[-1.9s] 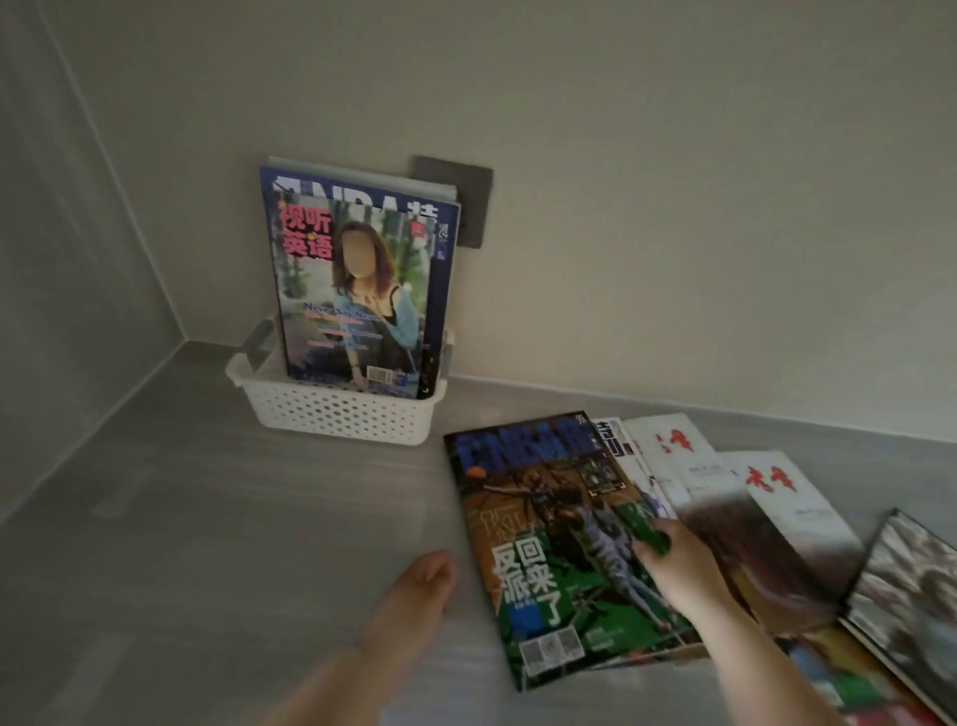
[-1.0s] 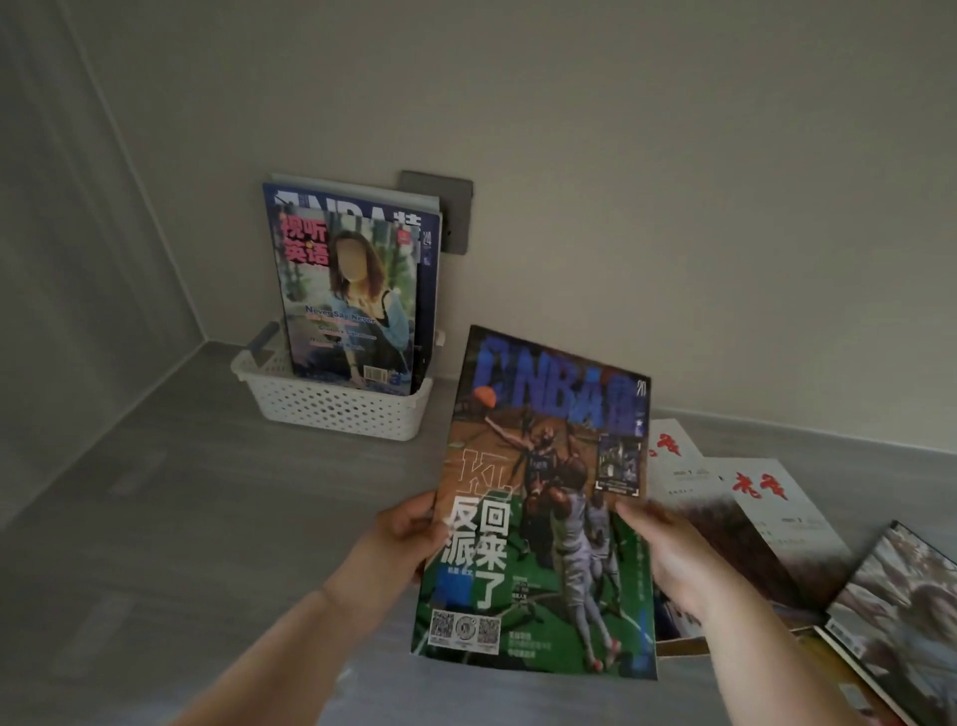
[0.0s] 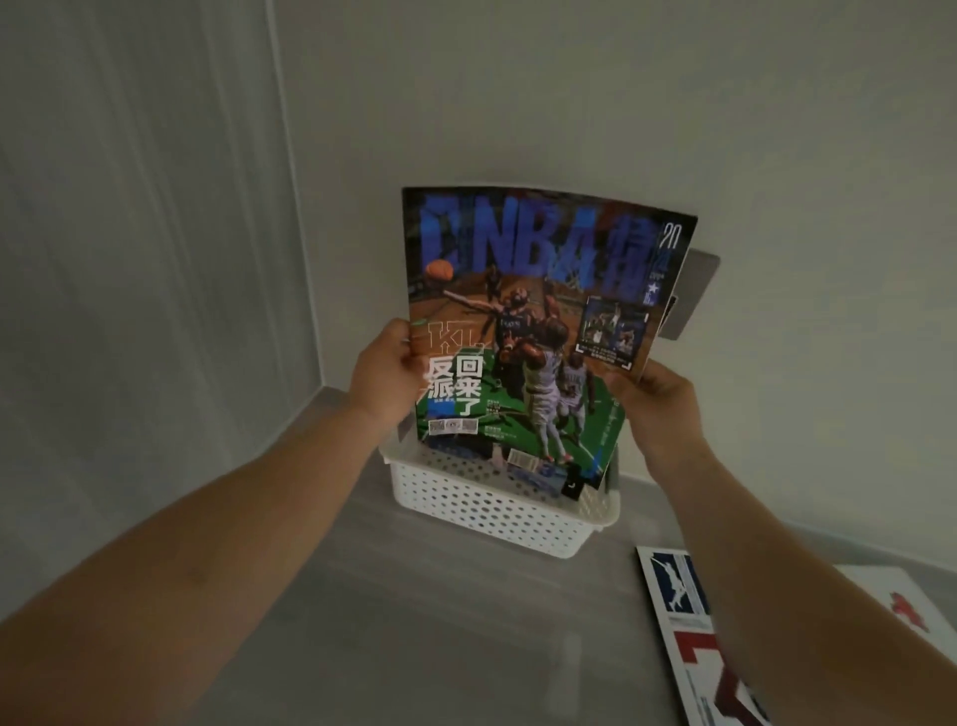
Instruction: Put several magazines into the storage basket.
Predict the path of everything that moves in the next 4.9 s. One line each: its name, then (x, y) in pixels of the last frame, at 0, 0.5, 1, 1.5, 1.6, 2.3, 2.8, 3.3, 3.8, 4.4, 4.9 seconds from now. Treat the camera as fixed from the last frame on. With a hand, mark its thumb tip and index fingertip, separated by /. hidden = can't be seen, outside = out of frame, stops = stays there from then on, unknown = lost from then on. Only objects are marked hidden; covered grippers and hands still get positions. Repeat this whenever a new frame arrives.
dark NBA magazine with green court cover: (535, 341) (530, 377) (537, 374) (536, 375) (536, 375) (536, 375) (536, 375) (536, 375) (536, 375) hidden hidden
white NBA magazine with large 3: (695, 659) (695, 659) (695, 659) (695, 659) (695, 659) (652, 629) (662, 621) (680, 548) (583, 378) (535, 352) (534, 379)
left hand: (418, 356)/(425, 344) (429, 384)/(433, 374) (435, 366)/(440, 348) (449, 420)/(453, 392) (483, 469)/(491, 443) outside outside outside (480, 435)/(470, 397) (424, 366)/(428, 348) (434, 374)/(425, 362)
right hand: (599, 371)/(599, 346) (584, 410)/(582, 405) (607, 394)/(612, 404) (683, 453)/(680, 443) (738, 512)/(722, 502) outside outside outside (712, 469)/(713, 449) (597, 418)/(590, 401) (596, 423)/(591, 424)

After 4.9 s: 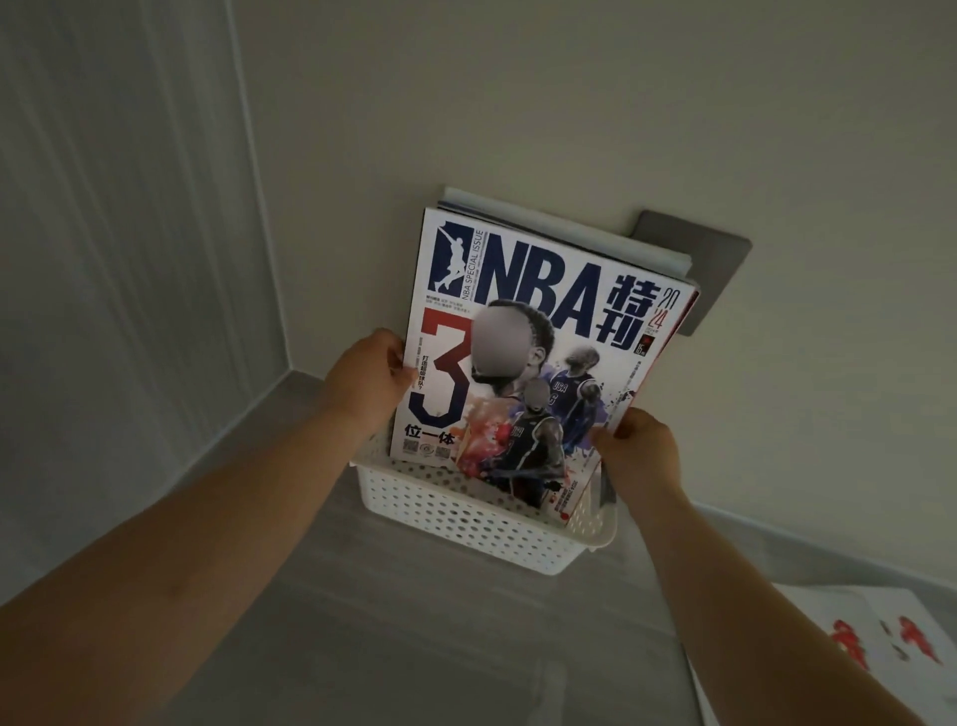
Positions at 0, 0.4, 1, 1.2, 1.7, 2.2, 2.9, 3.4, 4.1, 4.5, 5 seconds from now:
white magazine with autumn forest cover: (714, 683) (714, 683) (714, 683) (714, 683) (676, 660) (697, 650) (606, 442) (528, 335) (524, 374) stops
left hand: (412, 364)/(402, 349) (422, 348)/(430, 331) (500, 514)/(518, 502) outside outside outside (558, 585)/(583, 535) (402, 346)/(406, 336) (414, 361)/(396, 319) (420, 349)/(423, 332) (413, 368)/(405, 348)
right hand: (594, 427)/(588, 427) (614, 400)/(607, 404) (775, 582)/(733, 538) outside outside outside (853, 624)/(842, 596) (645, 418)/(631, 401) (611, 427)/(616, 414) (623, 402)/(614, 406) (622, 398)/(629, 383)

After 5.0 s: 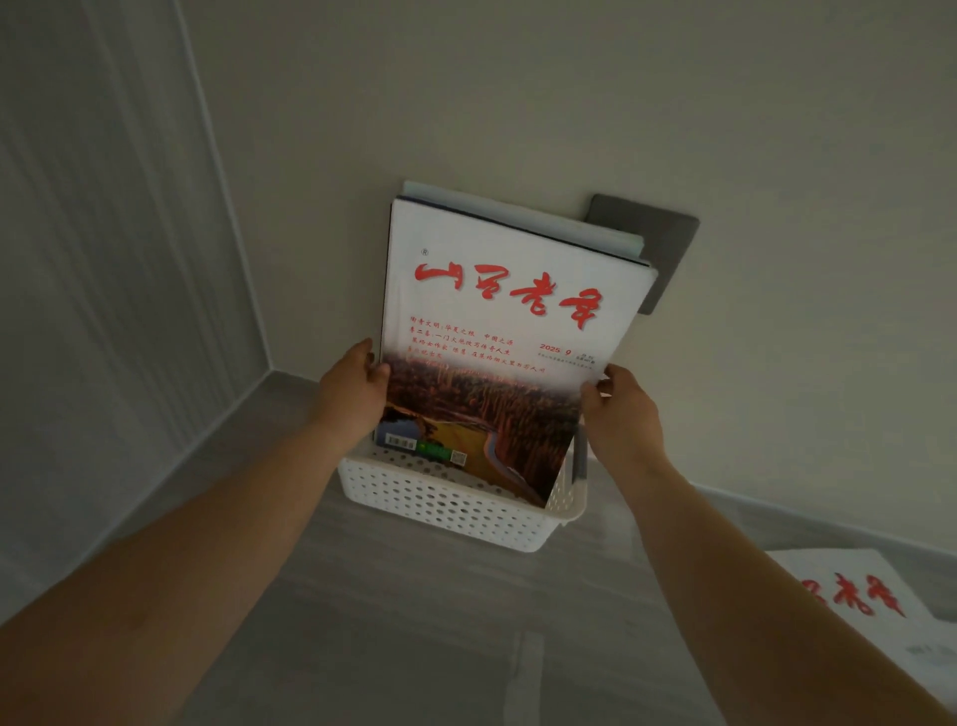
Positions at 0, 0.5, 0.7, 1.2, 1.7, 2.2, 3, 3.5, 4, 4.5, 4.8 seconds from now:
white magazine with autumn forest cover: (496, 359) (471, 347) (471, 347) (471, 347) (471, 347) (471, 347) (471, 347) hidden hidden hidden hidden
white magazine with autumn forest cover: (867, 621) (867, 621) outside outside outside (749, 615) (496, 352) (493, 362) (500, 361) (498, 360) (482, 353)
left hand: (386, 359)/(379, 340) (555, 649)/(562, 620) outside outside outside (571, 696)/(592, 657) (379, 347)/(369, 330) (384, 369)/(372, 355) (402, 358)/(400, 335) (404, 338)/(399, 346) (410, 402)/(409, 381)
right hand: (589, 378)/(597, 363) (819, 642)/(802, 612) outside outside outside (865, 682)/(858, 653) (588, 414)/(579, 400) (575, 403)/(578, 398) (580, 383)/(586, 367) (588, 371)/(601, 346) (664, 459)/(664, 432)

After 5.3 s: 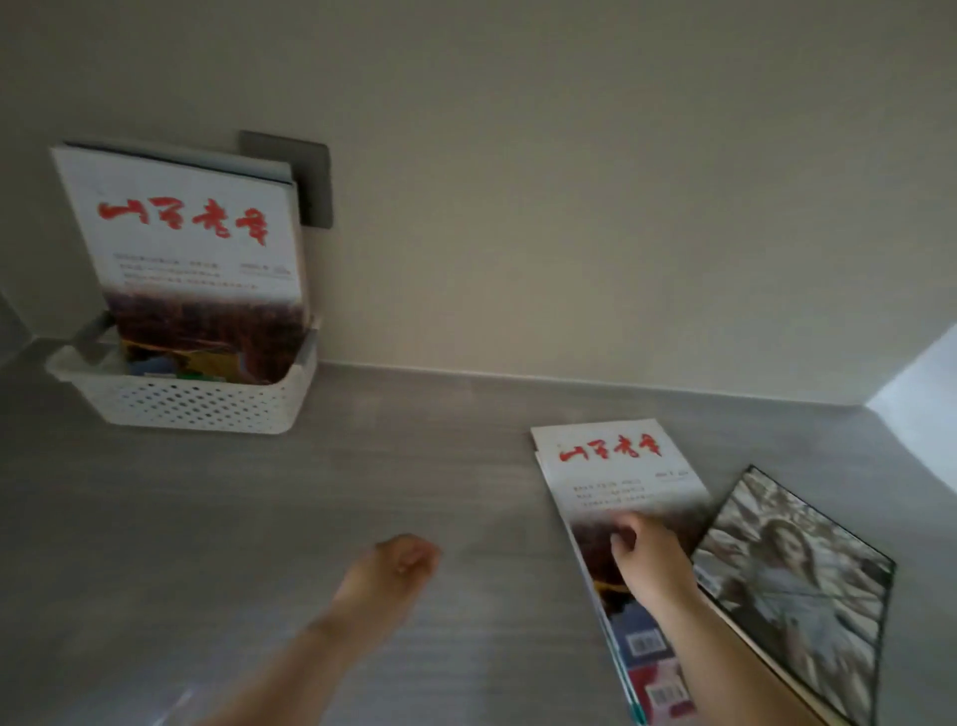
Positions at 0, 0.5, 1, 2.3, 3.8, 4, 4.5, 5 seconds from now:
white magazine with autumn forest cover: (636, 516) (606, 520) (612, 524) (348, 375) (238, 289) (231, 287) (219, 284) (199, 275)
left hand: (432, 558)/(440, 570) (626, 599)/(636, 616) (627, 590)/(623, 614) (177, 469)/(192, 428) (99, 272)/(110, 268) (93, 279)/(114, 311) (91, 293)/(105, 320) (187, 513)/(210, 506)
right hand: (611, 530)/(610, 514) (644, 581)/(641, 536) (675, 562)/(665, 528) (425, 407)/(413, 374) (283, 315)/(285, 312) (282, 304)/(282, 301) (279, 298)/(309, 292) (416, 474)/(419, 466)

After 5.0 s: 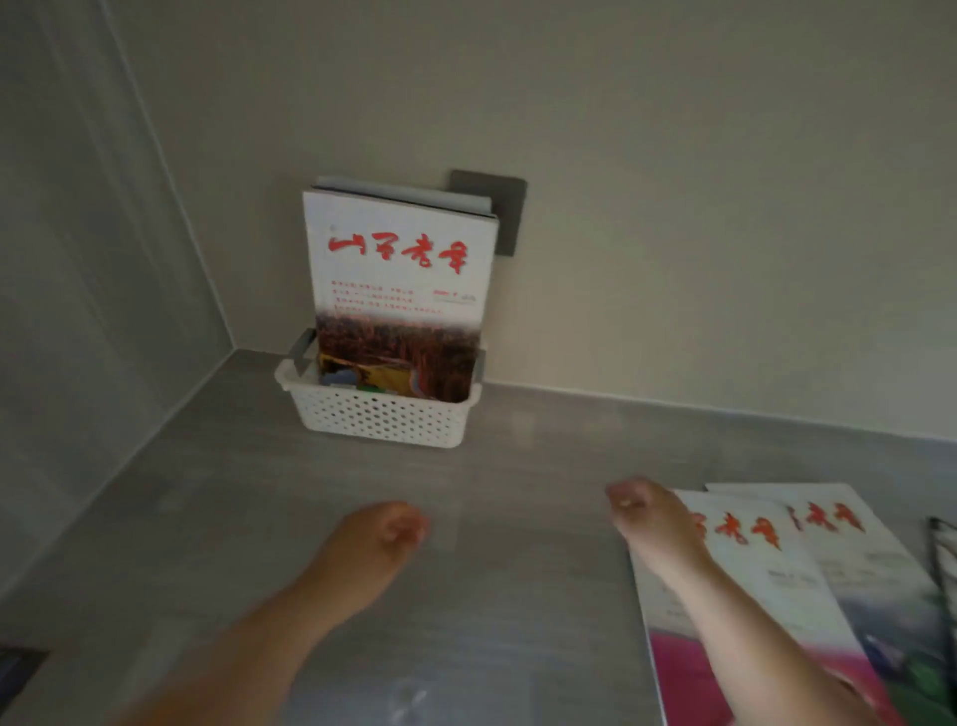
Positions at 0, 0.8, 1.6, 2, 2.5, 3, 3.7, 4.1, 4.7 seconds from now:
white magazine with pink landscape cover: (748, 621) (806, 677) (664, 492) (433, 300) (380, 288) (400, 307) (385, 302) stops
white magazine with green landscape cover: (867, 591) (867, 591) (867, 591) (867, 591) (867, 591) (867, 591) (867, 591) (867, 591) (767, 589)
left hand: (418, 522)/(431, 517) (709, 690)/(707, 681) (515, 594)/(552, 565) (316, 360)/(327, 324) (292, 313)/(300, 297) (311, 323)/(310, 317) (315, 330)/(311, 317) (625, 610)/(629, 623) (867, 679)/(850, 683)
right hand: (608, 502)/(605, 493) outside/(870, 710) (745, 538)/(743, 516) (523, 350)/(518, 328) (447, 327)/(443, 316) (467, 353)/(461, 349) (509, 359)/(507, 351) (758, 588)/(754, 574) (923, 705)/(920, 644)

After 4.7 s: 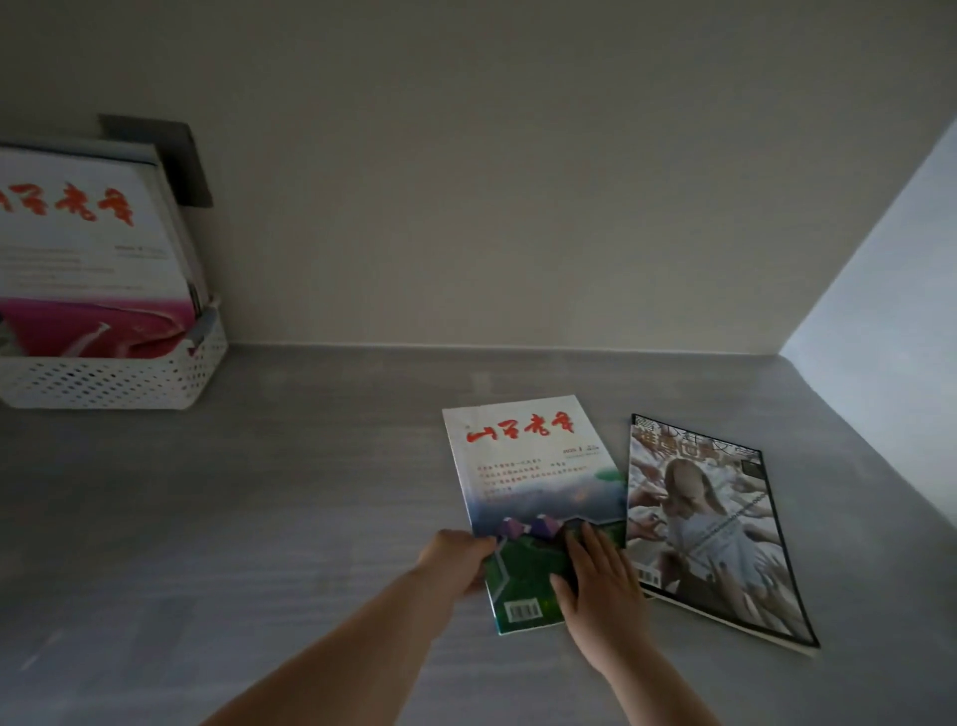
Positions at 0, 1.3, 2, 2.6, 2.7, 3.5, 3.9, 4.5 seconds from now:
white magazine with green landscape cover: (541, 501) (274, 337) (215, 277) (222, 295) (229, 304) (251, 305) (248, 306) (242, 305)
left hand: (497, 544)/(497, 552) outside outside outside outside outside/(10, 291) (25, 283)/(27, 253) (18, 269)/(26, 253)
right hand: (551, 557)/(567, 511) (215, 374)/(197, 345) (122, 277)/(98, 270) (145, 297)/(109, 286) (153, 304)/(118, 295) (168, 275)/(185, 277) (147, 274)/(176, 261) (159, 261)/(189, 249)

